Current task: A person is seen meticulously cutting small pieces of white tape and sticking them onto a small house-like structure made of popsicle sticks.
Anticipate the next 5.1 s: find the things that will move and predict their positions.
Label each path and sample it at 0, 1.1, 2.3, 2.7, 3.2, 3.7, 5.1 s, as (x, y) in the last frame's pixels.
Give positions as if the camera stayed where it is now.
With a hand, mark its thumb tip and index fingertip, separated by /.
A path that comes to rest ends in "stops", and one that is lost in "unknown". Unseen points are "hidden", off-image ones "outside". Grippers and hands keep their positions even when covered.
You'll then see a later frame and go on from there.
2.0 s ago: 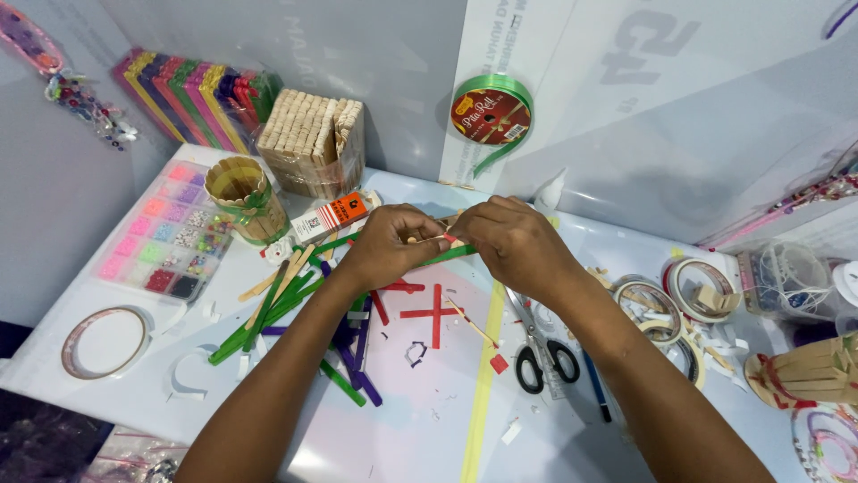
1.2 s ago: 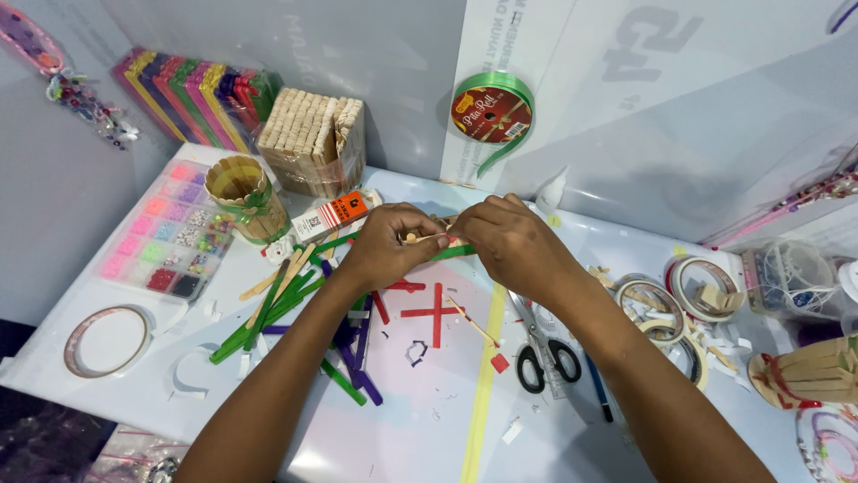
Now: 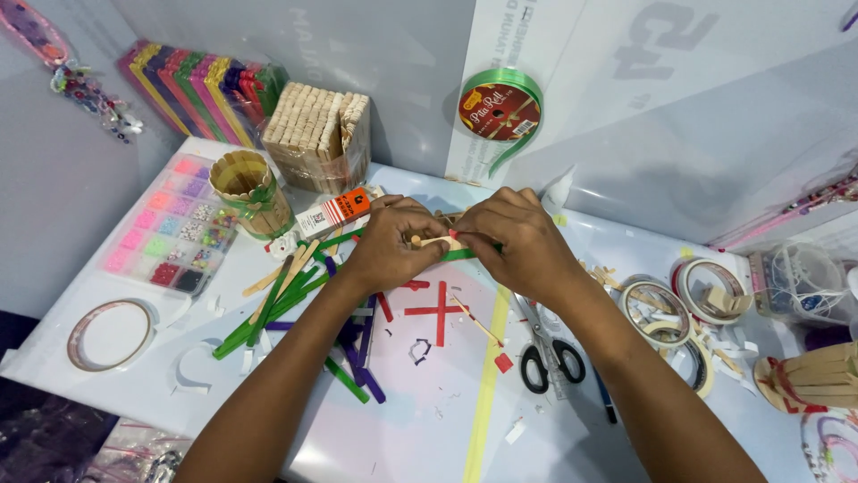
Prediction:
small red paper square with pale backing: (504, 362) (504, 362) (504, 362) (516, 361) (506, 366) (522, 342) (500, 267)
tiny red paper heart: (453, 235) (464, 234) (490, 299) (498, 310) (492, 311) stops
left hand: (449, 248)/(447, 241) (433, 258)/(437, 253) (482, 304)/(479, 306) (486, 305)/(489, 303) (479, 282)/(482, 280) (502, 299)/(514, 297) (497, 265)/(501, 266)
right hand: (460, 234)/(458, 233) (478, 237)/(468, 227) (559, 293)/(550, 283) (515, 378)/(519, 354) (506, 375)/(505, 360) (519, 355)/(524, 326) (535, 364)/(549, 338)

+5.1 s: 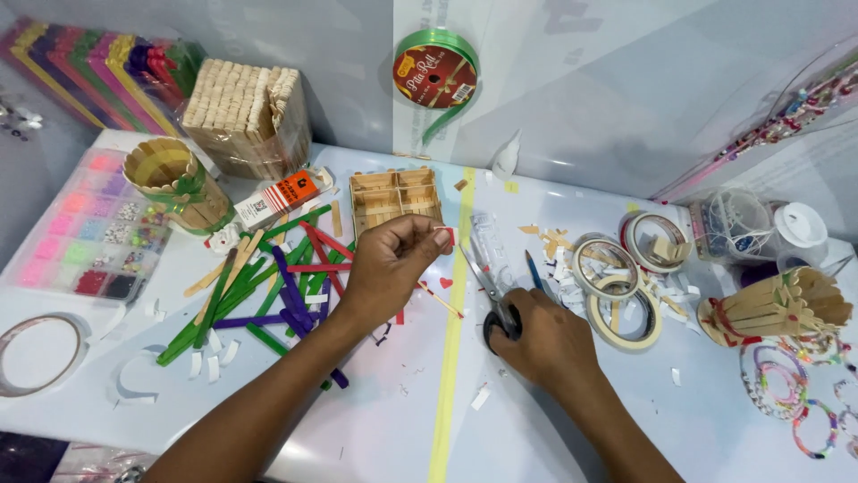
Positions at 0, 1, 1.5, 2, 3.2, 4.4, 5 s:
black-handled scissors: (496, 299) (521, 270) (512, 286) (561, 262) (485, 296) (511, 275) (509, 276)
small red paper square with pale backing: (444, 235) (457, 258) (483, 279) (481, 272) (469, 249) (471, 271) (468, 262)
left hand: (445, 235)/(451, 235) (457, 254)/(454, 254) (483, 281)/(480, 282) (476, 271)/(476, 271) (463, 248)/(467, 256) (468, 276)/(468, 274) (464, 265)/(468, 261)
right hand: (496, 330)/(509, 303) (512, 309)/(548, 249) (499, 323)/(512, 254) (557, 306)/(583, 253) (473, 326)/(466, 293) (513, 304)/(520, 247) (512, 309)/(518, 251)

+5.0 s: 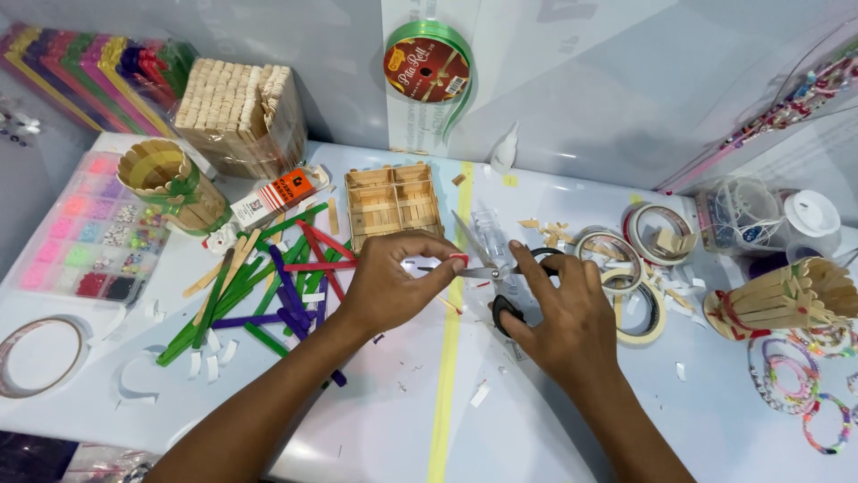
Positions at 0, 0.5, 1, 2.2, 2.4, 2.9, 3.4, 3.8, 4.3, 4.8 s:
black-handled scissors: (504, 274) (519, 291) (514, 276) (514, 276) (514, 276) (514, 276) (513, 279) (512, 275) (510, 278) (532, 250)
small red paper square with pale backing: (459, 262) (475, 260) (496, 278) (502, 292) (499, 299) (496, 293) (469, 255) (460, 248) (447, 238) (458, 242)
left hand: (458, 263)/(462, 259) (471, 269)/(480, 273) (490, 291)/(500, 293) (481, 280)/(501, 273) (492, 306)/(501, 285) (493, 296)/(499, 288) (469, 261)/(469, 252) (453, 245)/(457, 242) (443, 243)/(445, 236) (445, 244)/(449, 238)
right hand: (510, 307)/(514, 248) (528, 321)/(540, 275) (530, 289)/(519, 284) (511, 300)/(504, 306) (504, 309)/(499, 313) (509, 301)/(497, 299) (526, 313)/(520, 280) (521, 307)/(528, 273) (525, 305)/(529, 271) (547, 287)/(559, 236)

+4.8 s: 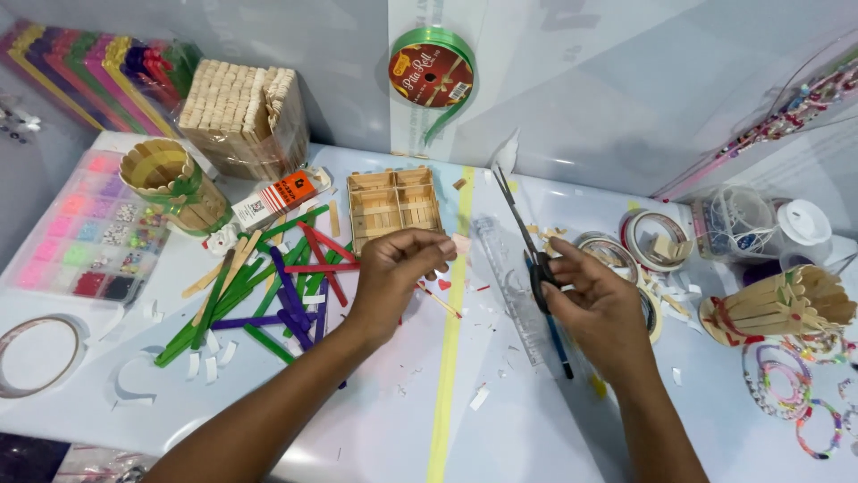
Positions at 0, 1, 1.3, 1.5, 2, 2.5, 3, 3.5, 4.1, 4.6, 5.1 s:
black-handled scissors: (532, 255) (534, 274) (536, 275) (544, 269) (498, 307) (496, 302) (492, 302) (526, 270) (506, 283) (516, 278) (500, 299)
small red paper square with pale backing: (460, 246) (505, 301) (504, 306) (499, 295) (473, 262) (478, 269) (475, 267) (463, 257) (478, 273) (445, 232) (477, 265)
left hand: (447, 248)/(451, 242) (498, 303)/(503, 292) (499, 313)/(501, 307) (493, 302)/(496, 300) (473, 268)/(474, 268) (479, 274)/(482, 276) (477, 272)/(478, 276) (460, 258)/(459, 254) (470, 274)/(475, 274) (444, 238)/(447, 237) (476, 271)/(474, 264)
right hand: (547, 292)/(558, 242) (506, 313)/(526, 270) (510, 312)/(530, 271) (514, 303)/(533, 264) (485, 337)/(483, 304) (485, 333)/(481, 304) (479, 331)/(477, 300) (514, 295)/(539, 253) (503, 314)/(516, 263) (498, 309)/(510, 275) (485, 329)/(478, 295)

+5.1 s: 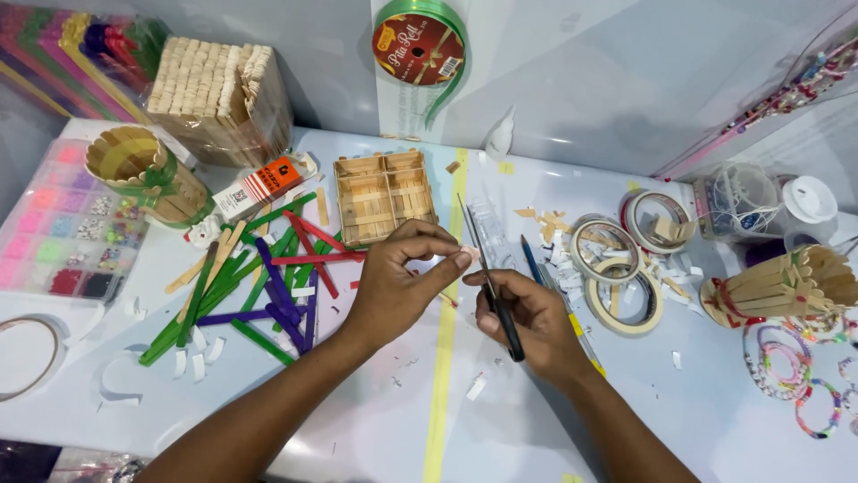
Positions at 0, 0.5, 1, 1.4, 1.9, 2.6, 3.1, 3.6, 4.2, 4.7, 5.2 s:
black-handled scissors: (493, 290) (494, 289) (511, 262) (465, 313) (440, 316) (439, 315) (433, 301) (434, 304) (436, 291) (485, 271) (477, 294)
small red paper square with pale backing: (469, 254) (465, 248) (464, 251) (473, 264) (484, 270) (476, 270) (461, 253) (463, 255) (473, 257) (450, 240) (456, 247)
left hand: (467, 260)/(466, 252) (464, 251)/(464, 249) (461, 251)/(473, 253) (464, 266)/(474, 268) (479, 273)/(486, 272) (471, 274)/(478, 274) (456, 255)/(463, 258) (461, 256)/(464, 255) (469, 258)/(472, 261) (445, 242)/(449, 245) (453, 247)/(455, 251)
right hand: (479, 320)/(471, 284) (484, 317)/(470, 282) (490, 292)/(510, 251) (459, 325)/(463, 292) (501, 291)/(494, 283) (543, 255)/(534, 256) (565, 258)/(567, 256) (558, 267)/(559, 260) (437, 330)/(435, 313) (477, 309)/(468, 267) (473, 331)/(452, 287)

